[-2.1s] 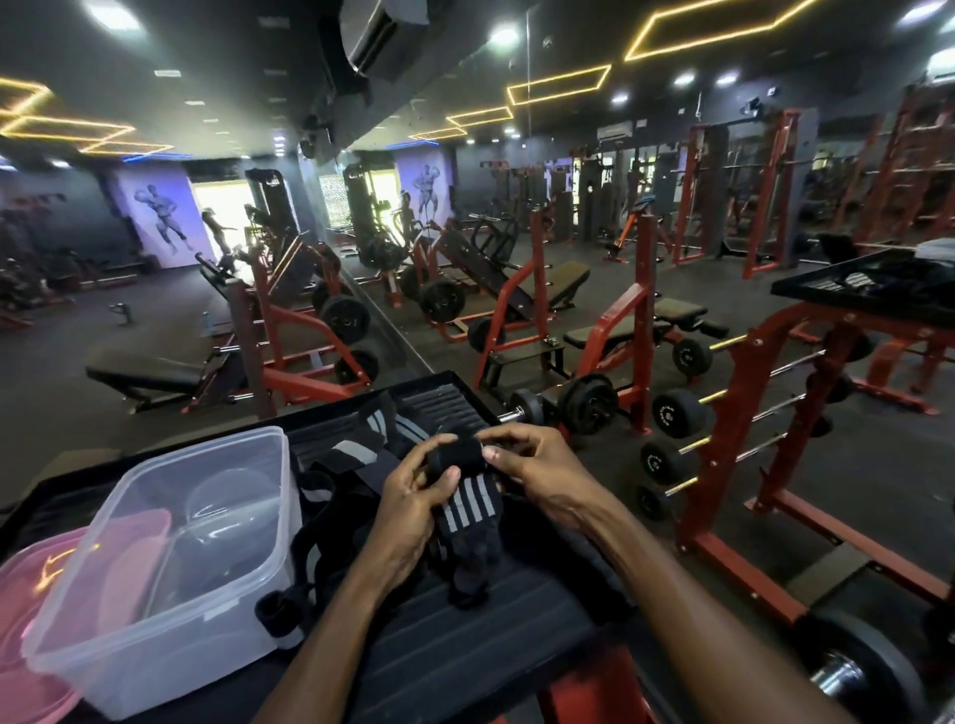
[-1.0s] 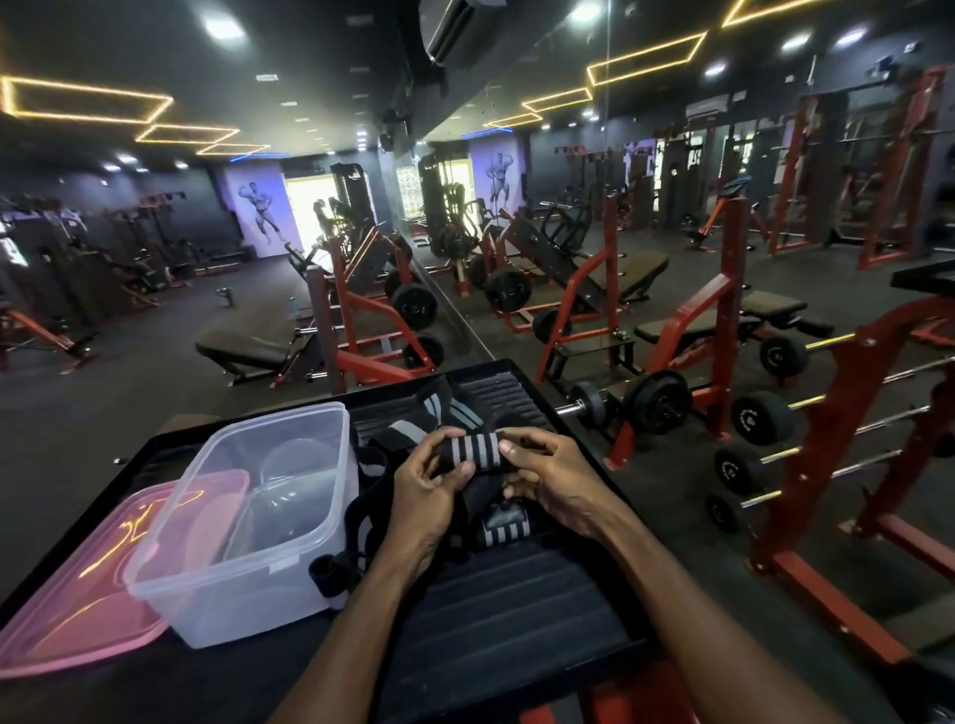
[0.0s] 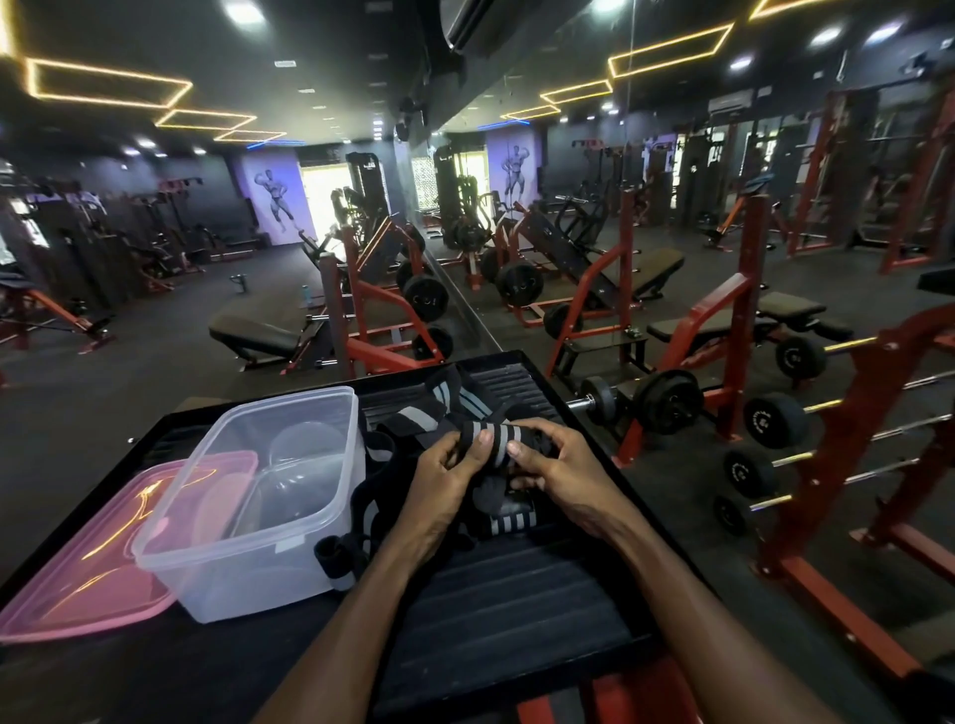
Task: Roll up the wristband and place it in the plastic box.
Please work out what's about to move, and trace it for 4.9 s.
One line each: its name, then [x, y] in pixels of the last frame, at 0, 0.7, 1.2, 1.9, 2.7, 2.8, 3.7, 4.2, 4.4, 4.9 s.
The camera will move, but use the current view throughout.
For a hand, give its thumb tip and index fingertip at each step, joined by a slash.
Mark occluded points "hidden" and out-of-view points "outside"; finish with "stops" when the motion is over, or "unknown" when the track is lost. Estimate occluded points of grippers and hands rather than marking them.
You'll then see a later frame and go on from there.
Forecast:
black wristband with grey stripes: [494, 443] [492, 458] [494, 454] [514, 461] [436, 441] [382, 444] outside outside outside outside
left hand: [490, 435]/[498, 433] [493, 443]/[496, 442] [503, 464]/[498, 430] [506, 490]/[499, 445] [462, 459]/[468, 447] [432, 443]/[444, 440] [207, 491]/[214, 471] [222, 485]/[199, 445] [232, 492]/[214, 466] [230, 496]/[228, 479]
right hand: [504, 446]/[499, 434] [508, 467]/[496, 433] [510, 454]/[506, 432] [515, 482]/[515, 453] [496, 420]/[511, 410] [479, 414]/[495, 405] [265, 447]/[276, 415] [239, 466]/[243, 441] [229, 477]/[240, 450] [239, 478]/[252, 437]

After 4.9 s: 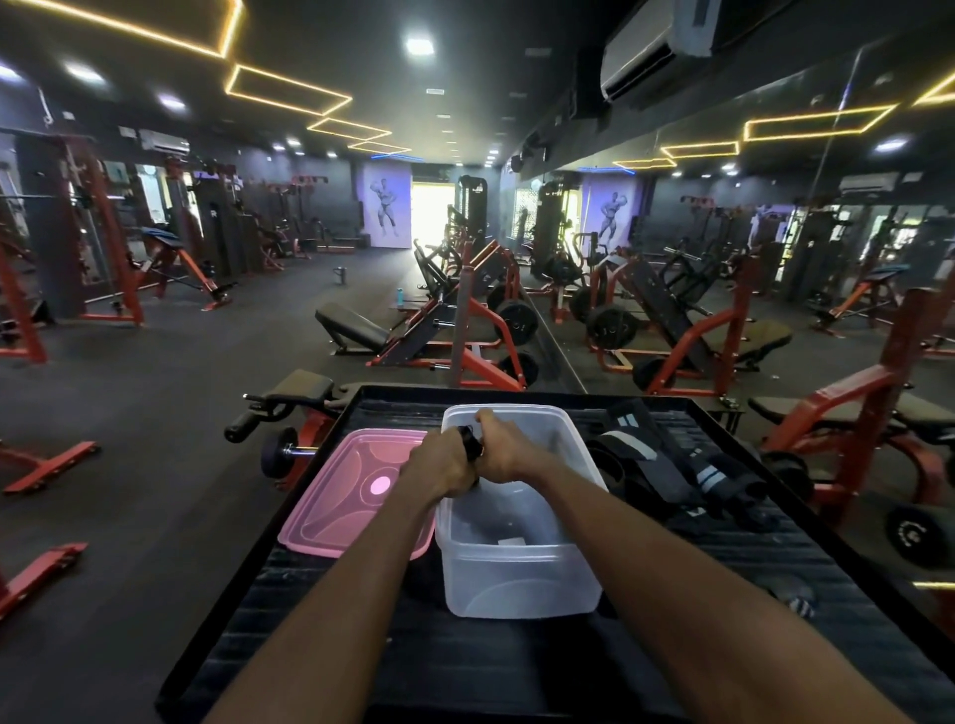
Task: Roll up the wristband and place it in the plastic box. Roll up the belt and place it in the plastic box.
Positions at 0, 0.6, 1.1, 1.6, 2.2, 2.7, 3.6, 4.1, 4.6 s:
black wristband with grey stripes: [470, 443] [503, 498] [503, 498] [503, 498] [467, 469] [464, 469] [462, 456] stops
black wristband with grey stripes: [791, 597] [791, 597] [788, 600] [655, 446] [515, 441] [491, 450] stops
long black belt with one grey stripe: [625, 550] [625, 550] [625, 550] [625, 550] [625, 550] [625, 550] [625, 550] [625, 550] [661, 535]
left hand: [472, 474]/[463, 458] [535, 437]/[525, 422] [576, 452]/[574, 449] [532, 414]/[535, 428] [474, 430]/[474, 431] [466, 434]/[465, 438] [593, 413]/[591, 423] [625, 486]/[637, 473] [670, 458]/[670, 445]
right hand: [477, 460]/[483, 426] [680, 476]/[681, 490] [746, 578]/[752, 571] [635, 415]/[640, 425] [503, 425]/[514, 416] [489, 447]/[499, 444] [637, 414]/[632, 425] [656, 457]/[654, 473] [649, 441]/[636, 471]

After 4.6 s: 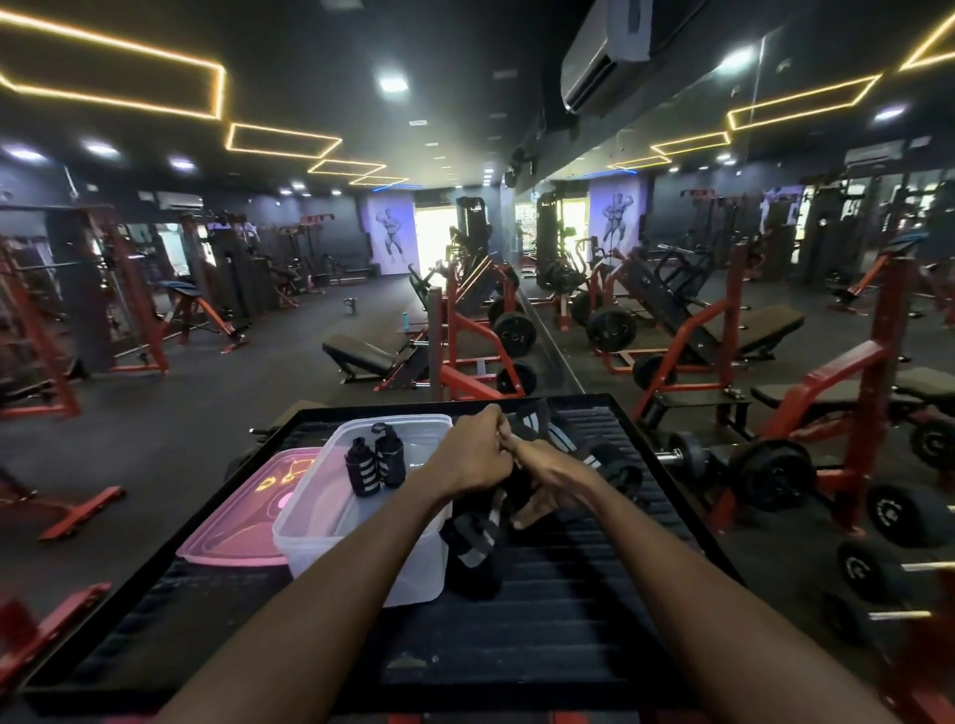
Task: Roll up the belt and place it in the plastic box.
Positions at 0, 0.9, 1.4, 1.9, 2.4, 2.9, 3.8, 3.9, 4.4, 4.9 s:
long black belt with one grey stripe: [485, 522] [605, 504] [626, 490] [615, 455] [605, 455] [615, 441] [595, 494] [599, 494] stops
loosely coiled black belt with grey stripe: [501, 452] [501, 452] [501, 452] [501, 452] [501, 452] [501, 452] [501, 452] [501, 452] [501, 452] [526, 461]
left hand: [505, 451]/[507, 439] [519, 429]/[521, 418] [512, 417]/[514, 406] [576, 412]/[593, 396] [568, 413]/[573, 424] [567, 443]/[576, 424] [560, 510]/[566, 518] [568, 511]/[567, 527] [593, 485]/[580, 503] [511, 476]/[510, 430]
right hand: [495, 437]/[491, 466] [567, 454]/[553, 476] [603, 459]/[571, 449] [615, 385]/[609, 379] [592, 417]/[615, 387] [611, 396]/[622, 373] [572, 424]/[584, 420] [571, 420]/[587, 435] [587, 431]/[618, 459] [598, 448]/[603, 458]

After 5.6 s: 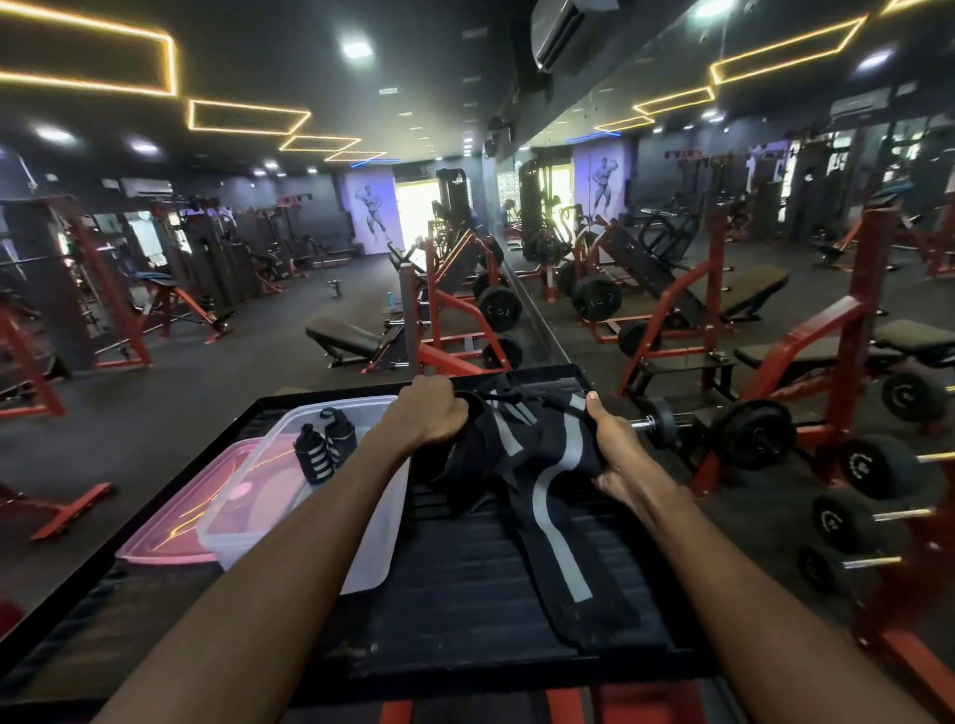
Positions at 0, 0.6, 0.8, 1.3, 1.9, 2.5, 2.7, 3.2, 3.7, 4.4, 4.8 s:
long black belt with one grey stripe: [549, 475] [534, 492] [529, 481] [533, 467] [553, 524] [543, 512] [537, 514] [529, 513] [525, 509] stops
loosely coiled black belt with grey stripe: [466, 448] [434, 570] stops
left hand: [451, 403]/[443, 411] [447, 470]/[454, 491] [480, 427]/[485, 455] [516, 394]/[548, 452] [527, 426]/[528, 432] [520, 412]/[512, 422] [519, 422]/[517, 427] [507, 437]/[504, 427] stops
right hand: [584, 393]/[560, 413] [543, 420]/[530, 437] [546, 411]/[535, 422] [542, 381]/[536, 391] [529, 417]/[522, 437] [523, 414]/[523, 429] [520, 417]/[524, 428] [511, 432]/[514, 427] stops

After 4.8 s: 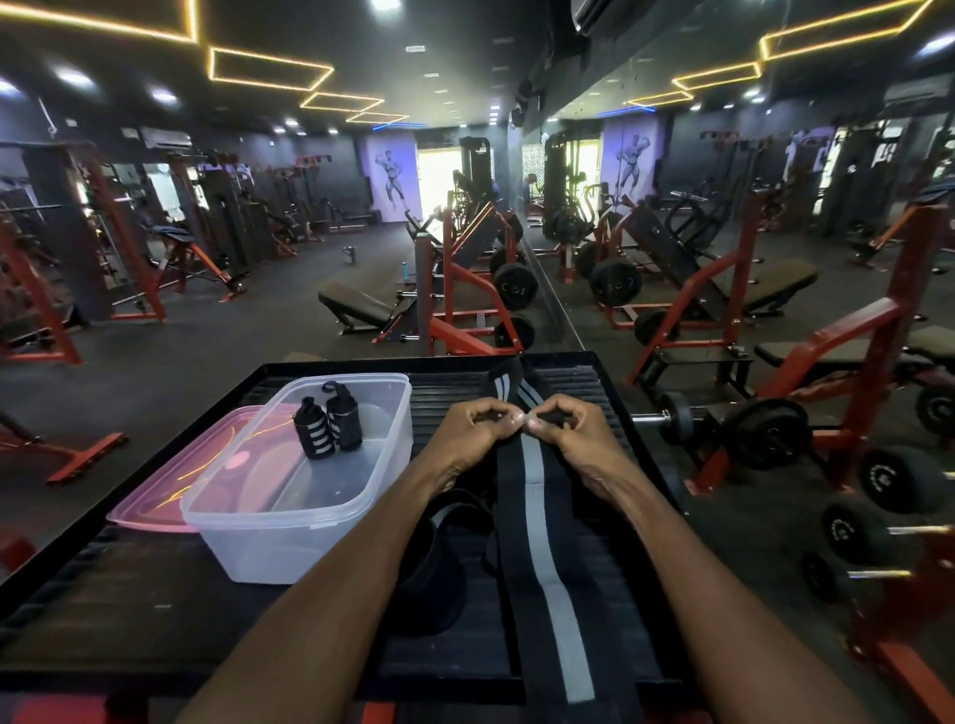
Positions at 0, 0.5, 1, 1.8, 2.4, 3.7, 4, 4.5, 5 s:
long black belt with one grey stripe: [536, 500] [532, 491] [533, 486] [532, 476] [536, 469] [534, 461] [528, 452] stops
left hand: [521, 420]/[521, 419] [523, 422]/[521, 414] [522, 411]/[523, 419] [519, 412]/[519, 411] [520, 407]/[518, 411] stops
right hand: [524, 424]/[526, 419] [524, 421]/[523, 416] [528, 411]/[523, 417] [524, 419]/[526, 419] [525, 411]/[524, 409] [530, 402]/[528, 406] [532, 405]/[530, 404] [531, 411]/[530, 402] [521, 414]/[525, 404]

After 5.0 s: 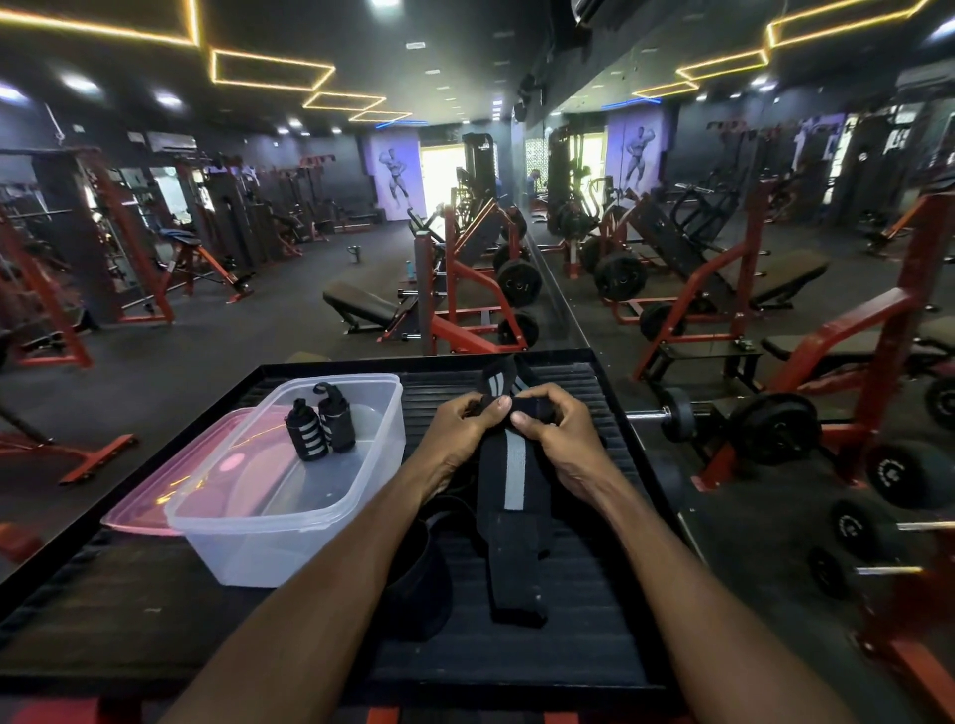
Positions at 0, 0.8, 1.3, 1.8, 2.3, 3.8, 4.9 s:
long black belt with one grey stripe: [516, 448] [512, 423] [514, 416] [507, 410] [506, 412] [511, 418] [510, 418]
left hand: [510, 402]/[509, 410] [509, 407]/[500, 400] [513, 408]/[497, 404] [509, 422]/[504, 404] [507, 409]/[513, 410] [513, 407]/[514, 408] [502, 441]/[508, 405]

